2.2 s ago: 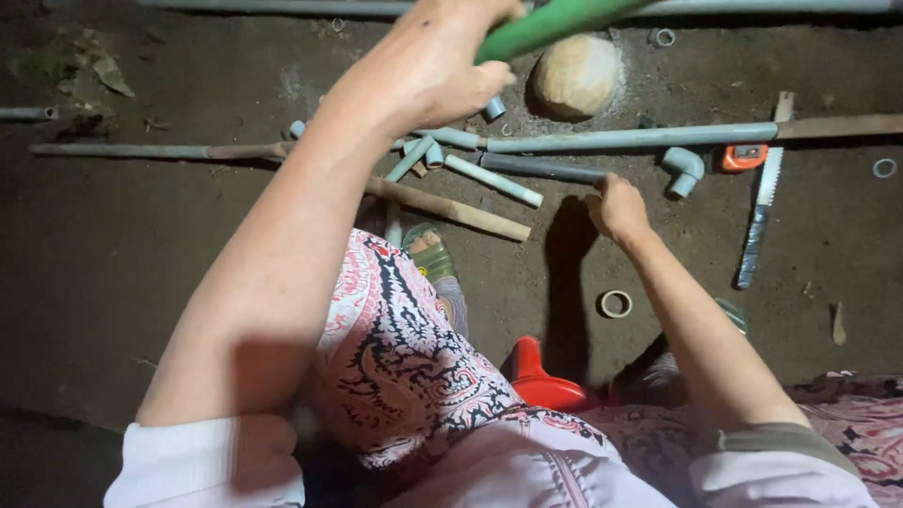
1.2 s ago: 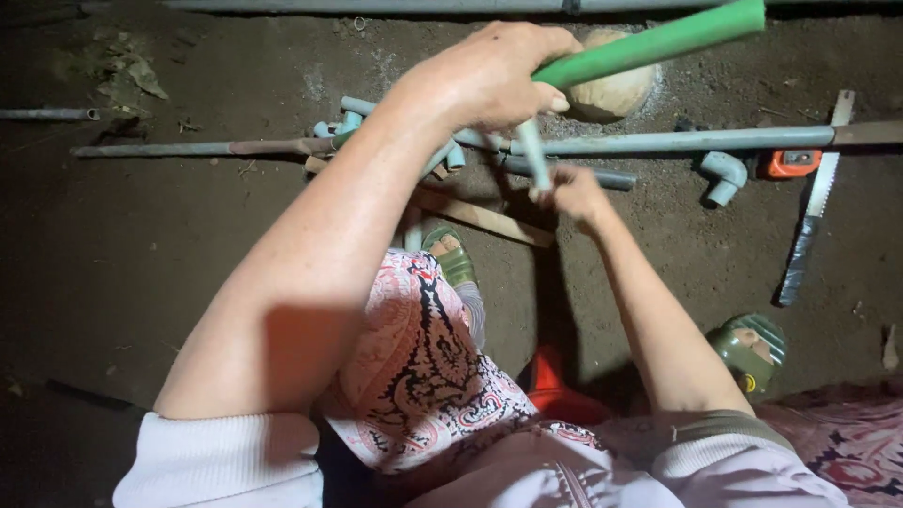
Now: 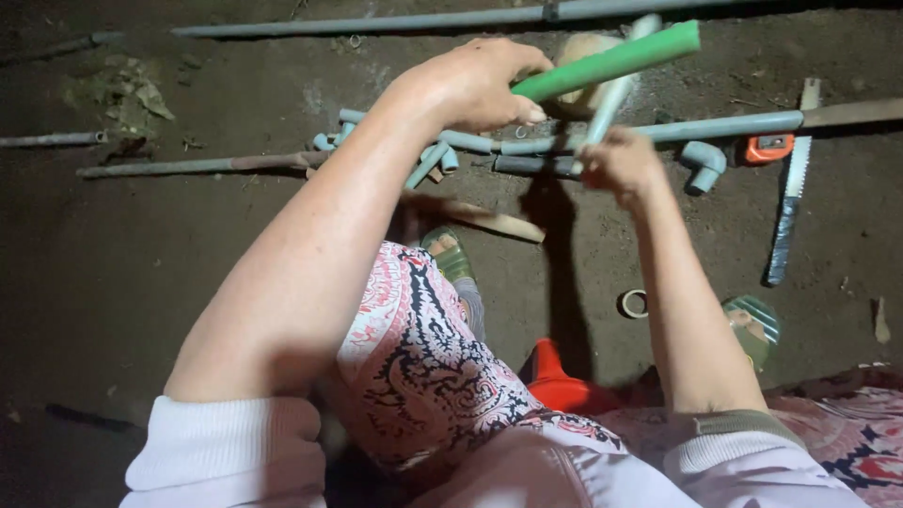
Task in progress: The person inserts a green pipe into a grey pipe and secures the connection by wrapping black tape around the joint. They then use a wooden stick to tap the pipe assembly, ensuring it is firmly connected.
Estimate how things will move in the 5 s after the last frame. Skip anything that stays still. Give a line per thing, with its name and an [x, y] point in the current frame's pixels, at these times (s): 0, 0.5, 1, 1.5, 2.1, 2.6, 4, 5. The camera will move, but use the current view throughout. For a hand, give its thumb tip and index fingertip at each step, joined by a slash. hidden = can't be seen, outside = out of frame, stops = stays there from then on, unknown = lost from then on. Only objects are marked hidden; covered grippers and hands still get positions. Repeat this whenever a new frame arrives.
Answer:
green pipe: [533, 89] [538, 95] [535, 76] [554, 86] [570, 102] [583, 105] [634, 134] [343, 178]
short pale blue pipe: [614, 96] [475, 161] stops
long tan wooden stick: [477, 216] [461, 211] [484, 173] outside [814, 32] outside outside outside
left hand: [539, 118]/[548, 86] [550, 123]/[560, 83] [544, 102]/[561, 72] [556, 115]/[552, 91] [575, 133]/[559, 109] [603, 118]/[576, 115] [640, 135]/[614, 147] [603, 160]/[591, 122]
right hand: [579, 148]/[588, 148] [529, 232]/[523, 212] [584, 197]/[586, 183] [705, 119]/[725, 114] [705, 101]/[680, 128] [774, 36]/[767, 50] [841, 45]/[760, 86] [654, 83]/[632, 108]

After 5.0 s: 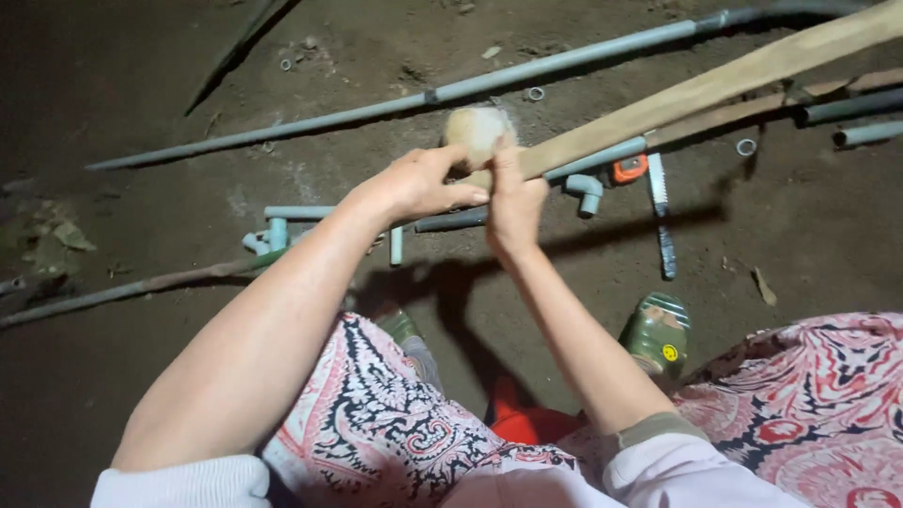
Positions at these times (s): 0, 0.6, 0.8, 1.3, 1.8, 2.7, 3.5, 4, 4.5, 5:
green pipe: [265, 260] hidden hidden hidden [239, 272] [400, 255] [334, 243] [376, 231] [367, 229] [316, 242]
long tan wooden stick: [705, 92] [619, 67] [652, 71] [647, 99] [637, 118] hidden [587, 169] [680, 139] [686, 130] [664, 128]
black tape strip: hidden hidden hidden hidden hidden hidden hidden [476, 163] [452, 169] [267, 139]
left hand: [484, 200]/[472, 173] [391, 191]/[390, 186] [392, 198]/[391, 194] [401, 207]/[392, 206] [448, 204]/[437, 193] [536, 230]/[518, 227] [389, 211]/[379, 210] [466, 174]/[483, 149] [415, 121]/[455, 103] [344, 213]/[372, 129]
right hand: [506, 136]/[499, 156] [726, 76]/[666, 93] [787, 39]/[730, 24] outside/[862, 11] unknown

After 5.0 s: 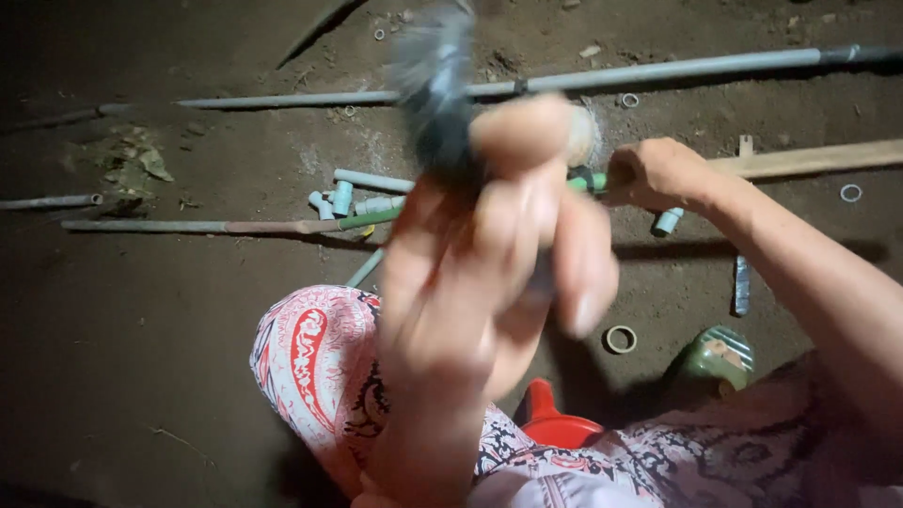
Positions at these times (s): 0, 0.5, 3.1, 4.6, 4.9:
green pipe: [388, 216] [420, 190] [448, 138] [464, 177] [465, 181]
long tan wooden stick: [804, 161] [814, 131] hidden [889, 160] [897, 160]
black tape strip: [440, 99] [565, 100] [461, 183] [574, 218] [595, 223]
left hand: [509, 198]/[553, 106] [556, 195]/[591, 142] [400, 116]/[361, 118] [527, 169]/[561, 180] [563, 173]/[596, 186]
right hand: [612, 198]/[618, 186] [625, 171]/[620, 152] unknown

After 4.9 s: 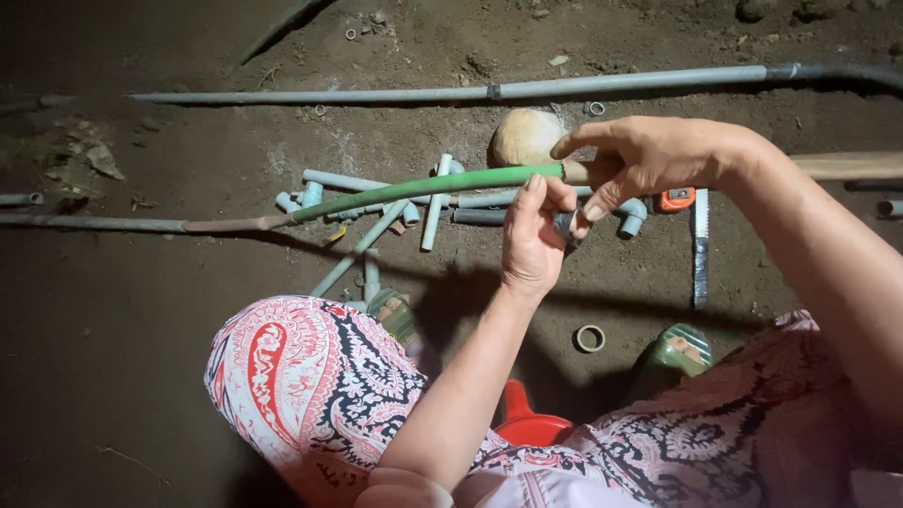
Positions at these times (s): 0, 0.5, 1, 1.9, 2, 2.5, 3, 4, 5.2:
green pipe: [437, 183] [437, 187] [439, 184] [432, 207] [434, 206] [436, 195] [444, 184] [428, 202] [418, 213]
long tan wooden stick: [844, 167] [833, 170] [830, 166] [839, 189] [842, 189] [830, 169] [824, 154] [800, 156] [812, 173]
black tape strip: [567, 226] [573, 223] [579, 214] [563, 182] [565, 182] [568, 206] [585, 190] [539, 243] [500, 246]
left hand: [535, 176]/[567, 190] [547, 175]/[566, 191] [603, 217]/[579, 200] [560, 184]/[555, 176] [560, 195]/[556, 177] [571, 195]/[572, 190] [585, 199]/[587, 202] [560, 179]/[557, 193] [547, 184]/[537, 188]
right hand: [582, 221]/[563, 173] [592, 203]/[594, 185] [604, 197]/[602, 185] [587, 219]/[567, 169] [586, 219]/[565, 165] [581, 202]/[571, 193] [604, 187]/[581, 165] [579, 214]/[564, 187] [572, 219]/[563, 195]

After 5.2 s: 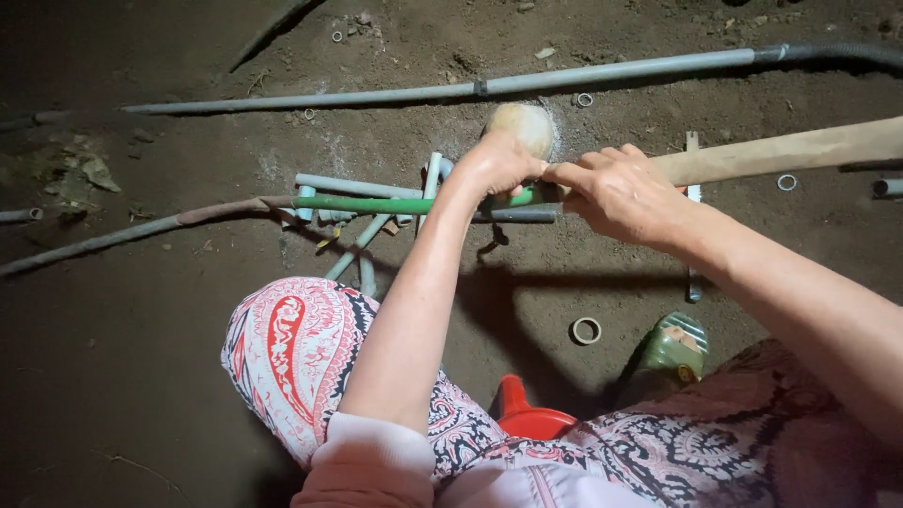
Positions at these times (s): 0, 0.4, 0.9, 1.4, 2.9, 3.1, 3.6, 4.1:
green pipe: [416, 206] [437, 206] [410, 207] [423, 187] [435, 181] [430, 190] [424, 195] [418, 196]
long tan wooden stick: [790, 151] [789, 157] [774, 164] [782, 146] [780, 134] [784, 146] [780, 143] [757, 151]
black tape strip: [497, 237] [511, 161] [544, 187] [546, 169] [560, 160] [555, 170] [549, 176] [541, 185]
left hand: [540, 175]/[531, 179] [485, 152]/[499, 116] [515, 108]/[515, 118] [556, 187]/[535, 145] [554, 172]/[558, 187] [548, 160]/[552, 177] [548, 151]/[545, 167] [547, 154]/[539, 168]
right hand: [566, 207]/[556, 183] [565, 204]/[546, 177] [563, 205]/[550, 180] [553, 182]/[545, 160] [572, 177]/[558, 155] [569, 190]/[556, 164] [564, 191]/[562, 170] [565, 198]/[544, 164]

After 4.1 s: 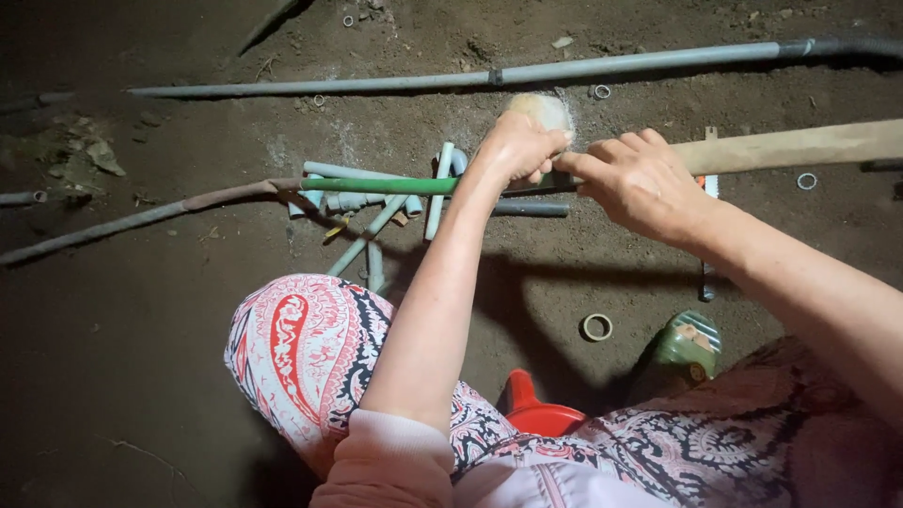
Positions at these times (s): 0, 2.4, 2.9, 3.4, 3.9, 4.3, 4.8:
green pipe: [427, 186] [438, 167] [427, 174] [431, 177] [450, 170] [452, 168] [437, 192]
long tan wooden stick: [790, 147] [750, 138] [790, 149] [821, 154] [822, 130] [823, 129] [839, 156]
black tape strip: [556, 178] [571, 149] [558, 158] [563, 175] [584, 181] [589, 187] [566, 187]
left hand: [564, 146]/[554, 159] outside/[862, 329] [548, 193]/[535, 183] [578, 203]/[560, 210] [594, 221]/[583, 244] [604, 237]/[605, 236] [572, 146]/[583, 158]
right hand: [581, 192]/[560, 156] [584, 164]/[574, 138] [575, 172]/[560, 149] [578, 173]/[559, 149] [605, 161]/[575, 139] [605, 159]/[578, 141] [586, 198]/[583, 187]

